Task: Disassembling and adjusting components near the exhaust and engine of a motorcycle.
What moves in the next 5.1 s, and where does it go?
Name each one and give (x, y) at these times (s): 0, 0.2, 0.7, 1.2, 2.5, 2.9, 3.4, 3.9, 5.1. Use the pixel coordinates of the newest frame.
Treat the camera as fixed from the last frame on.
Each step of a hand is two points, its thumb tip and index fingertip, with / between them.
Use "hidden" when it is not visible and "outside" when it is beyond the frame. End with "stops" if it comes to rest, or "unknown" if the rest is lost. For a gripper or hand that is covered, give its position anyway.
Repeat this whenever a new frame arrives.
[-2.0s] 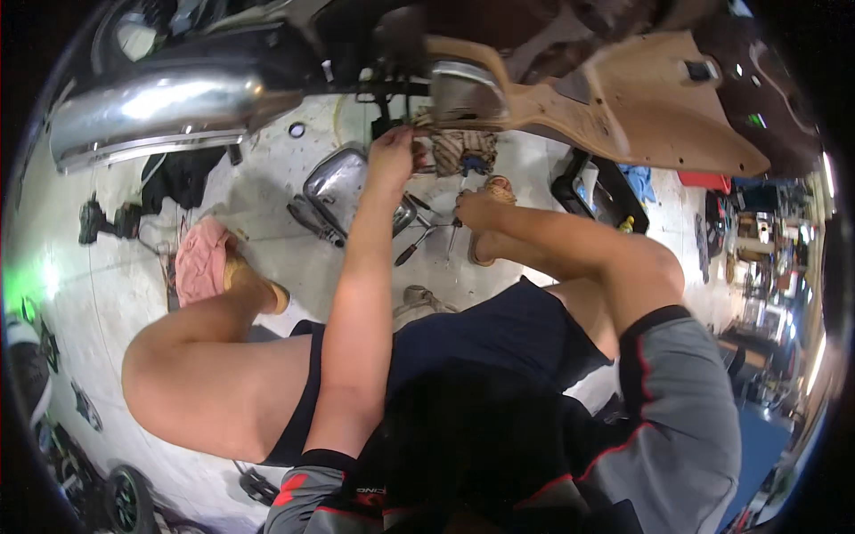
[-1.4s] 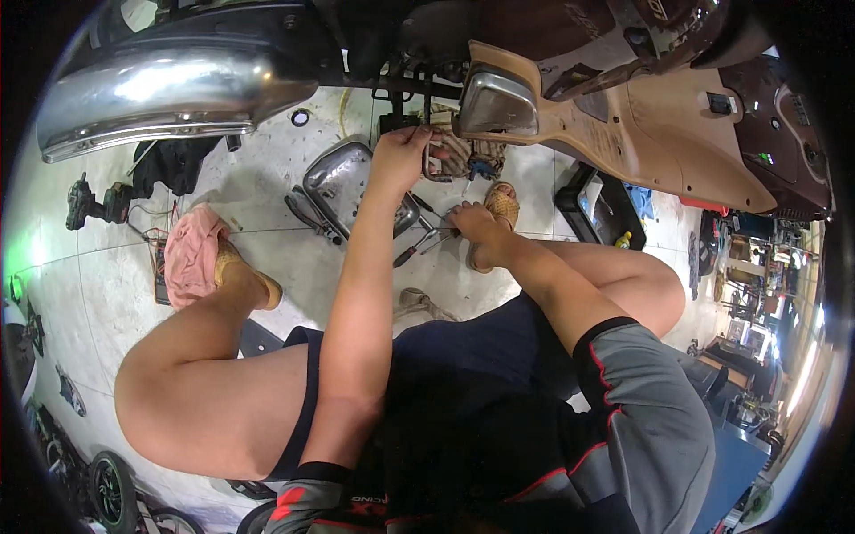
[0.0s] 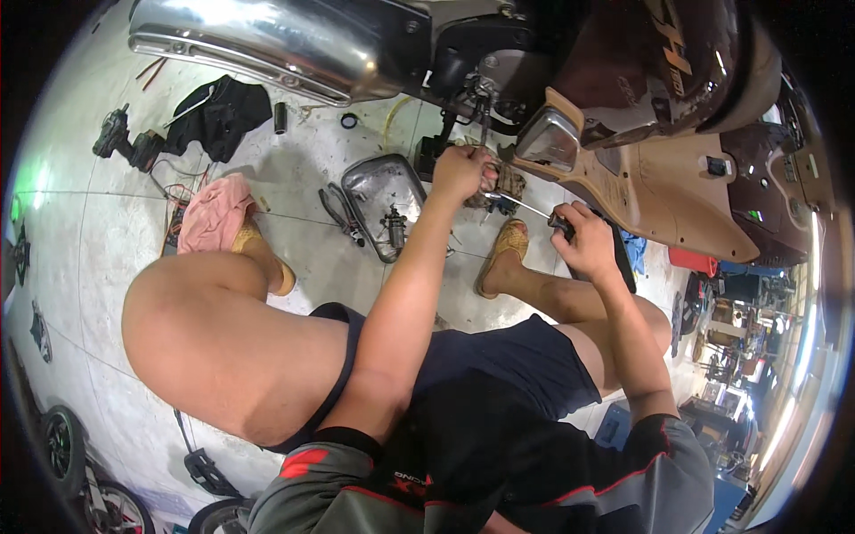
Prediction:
black-handled screwdriver: (538, 214) (533, 209) (545, 208) (548, 211) hidden (533, 217) (539, 217) (526, 207) (489, 208)
right hand: (560, 233)/(559, 215) (556, 228)/(553, 211) (568, 227)/(565, 209) (569, 229)/(568, 210) (484, 218)/(495, 227) (542, 233)/(547, 217) (553, 234)/(555, 213) (538, 222)/(541, 201) (486, 210)/(489, 227)

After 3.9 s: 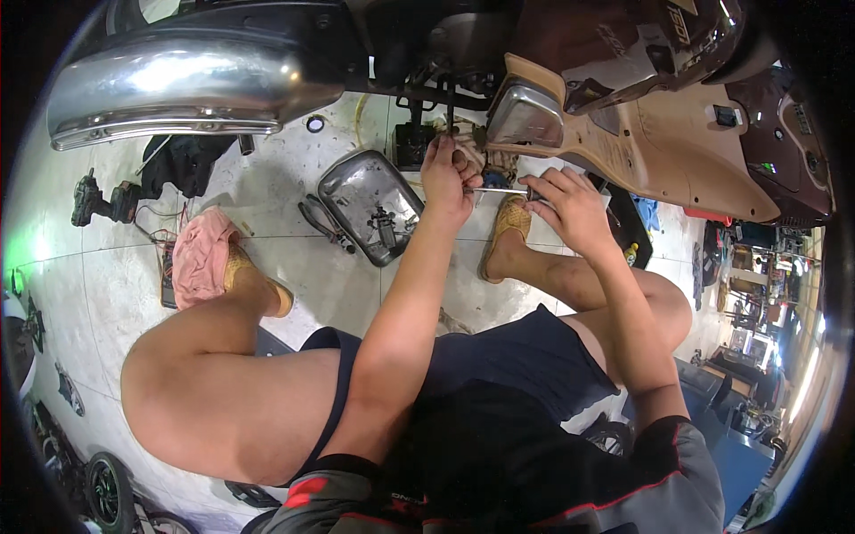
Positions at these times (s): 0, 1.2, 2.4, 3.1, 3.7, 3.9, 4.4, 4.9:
black-handled screwdriver: (514, 191) (480, 190) (457, 187) (498, 179) (488, 185) (478, 184) (463, 186) hidden
dark metal wrench: (450, 116) (447, 117) (409, 107) (410, 102) (416, 106) stops
left hand: (448, 137)/(455, 136) (444, 139)/(456, 144) (401, 128)/(415, 122) (400, 123)/(414, 111) (412, 121)/(423, 111) (408, 122)/(422, 113) (412, 121)/(427, 115) (429, 128)/(417, 119)
right hand: (530, 207)/(531, 183) (477, 193)/(483, 210) (468, 186)/(465, 205) (528, 203)/(526, 176) (520, 209)/(516, 173) (499, 204)/(506, 171) (468, 193)/(496, 197) (382, 183)/(368, 196)

